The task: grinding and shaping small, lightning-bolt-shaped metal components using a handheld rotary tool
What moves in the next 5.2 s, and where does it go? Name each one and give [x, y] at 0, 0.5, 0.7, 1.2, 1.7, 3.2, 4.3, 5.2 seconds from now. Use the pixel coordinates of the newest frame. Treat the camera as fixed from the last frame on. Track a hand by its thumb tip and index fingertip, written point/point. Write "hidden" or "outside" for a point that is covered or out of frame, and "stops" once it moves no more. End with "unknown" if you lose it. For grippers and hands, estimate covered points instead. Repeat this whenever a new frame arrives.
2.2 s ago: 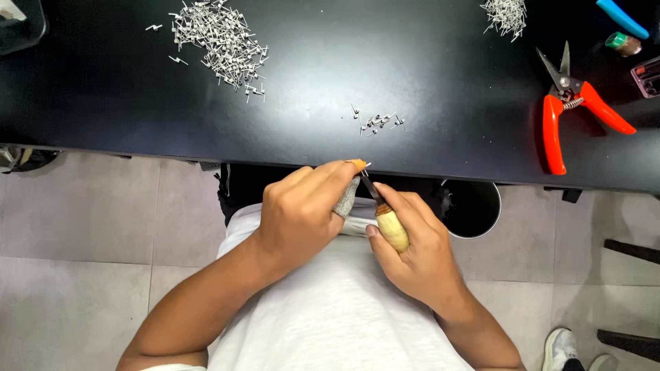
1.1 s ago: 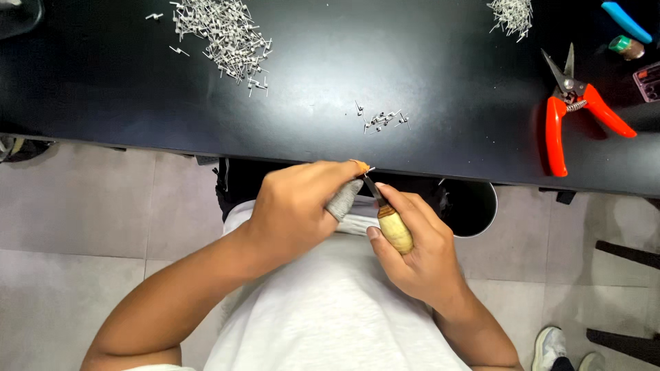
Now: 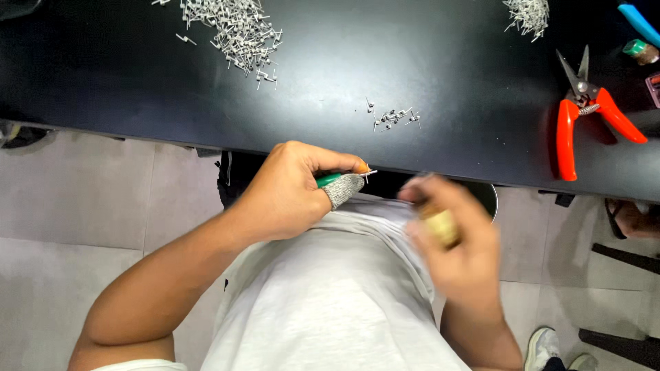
wooden-handled scraping knife: [437, 221] [427, 113] [480, 101] [454, 198] [399, 217] [393, 219] [396, 217] [390, 221]
green-handled gripping tool: [329, 180] [214, 80] [240, 119] [290, 156] [331, 185] hidden hidden [332, 189]
left hand: [339, 187]/[367, 173] [215, 88]/[240, 35] [260, 112]/[280, 85] [383, 197]/[409, 197] [362, 178]/[374, 159] [352, 179]/[370, 167] [352, 176]/[366, 173] [359, 175]/[364, 170]
right hand: [406, 219]/[419, 180] [424, 124]/[426, 108] [436, 105]/[456, 87] [400, 201]/[424, 179] [377, 224]/[388, 182] [377, 224]/[381, 183] [378, 227]/[382, 182] [378, 229]/[383, 188]

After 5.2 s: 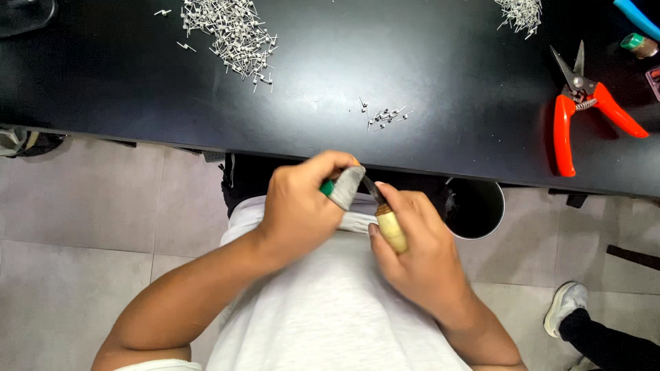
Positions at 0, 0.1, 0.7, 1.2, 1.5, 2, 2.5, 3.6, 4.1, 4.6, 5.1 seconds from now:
wooden-handled scraping knife: [387, 218] [385, 220] [391, 219] [386, 219] [387, 220] [394, 220] [393, 220] hidden hidden [487, 145] [365, 85]
green-handled gripping tool: [329, 188] [329, 187] [318, 182] [325, 187] [321, 184] [325, 191] hidden hidden hidden [251, 145] [221, 86]
yellow-handled pliers: hidden hidden hidden hidden hidden hidden hidden [413, 229] [396, 259] [423, 214] [447, 172]
small lightning-bolt metal component: hidden hidden [359, 168] [364, 172] [358, 169] [363, 176] [359, 174] hidden [344, 274] hidden hidden
left hand: [355, 173]/[360, 168] [351, 173]/[356, 169] [351, 188]/[360, 171] [348, 188]/[363, 172] [341, 186]/[357, 166] [344, 193]/[362, 178] [319, 201]/[354, 179] [344, 252]/[342, 241] [344, 282]/[333, 286] [274, 135]/[265, 107] [236, 75]/[237, 34]
right hand: [375, 226]/[379, 185] [377, 228]/[383, 185] [375, 230]/[379, 187] [372, 230]/[374, 188] [373, 232]/[374, 190] [378, 231]/[376, 191] [379, 231]/[376, 187] [411, 244]/[399, 221] [399, 259]/[384, 251] [430, 152]/[464, 106] [372, 106]/[362, 85]

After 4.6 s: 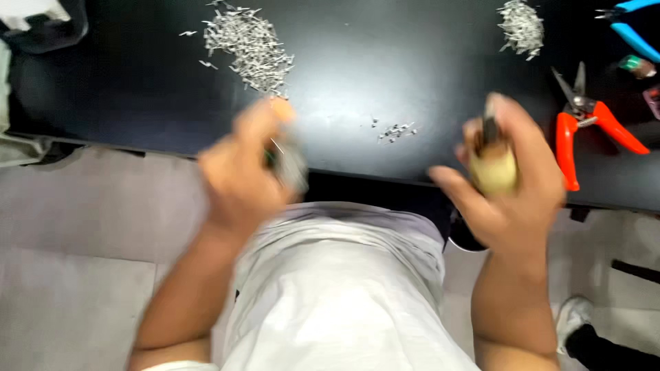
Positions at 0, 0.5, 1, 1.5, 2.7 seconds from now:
wooden-handled scraping knife: [494, 160] [376, 101] [495, 166] [461, 201] [398, 222]
green-handled gripping tool: [271, 157] [242, 102] hidden hidden [338, 194]
yellow-handled pliers: [433, 224] [456, 185] [476, 149] [445, 185] hidden
small lightning-bolt metal component: hidden hidden hidden [404, 197] [375, 176]
left hand: [293, 148]/[285, 122] [257, 92]/[260, 55] [344, 204]/[390, 187] [372, 196]/[396, 199] [364, 193]/[376, 172]
right hand: [439, 166]/[472, 123] [382, 121]/[372, 102] [436, 171]/[468, 142] [409, 196]/[435, 181] [378, 230]/[385, 189]

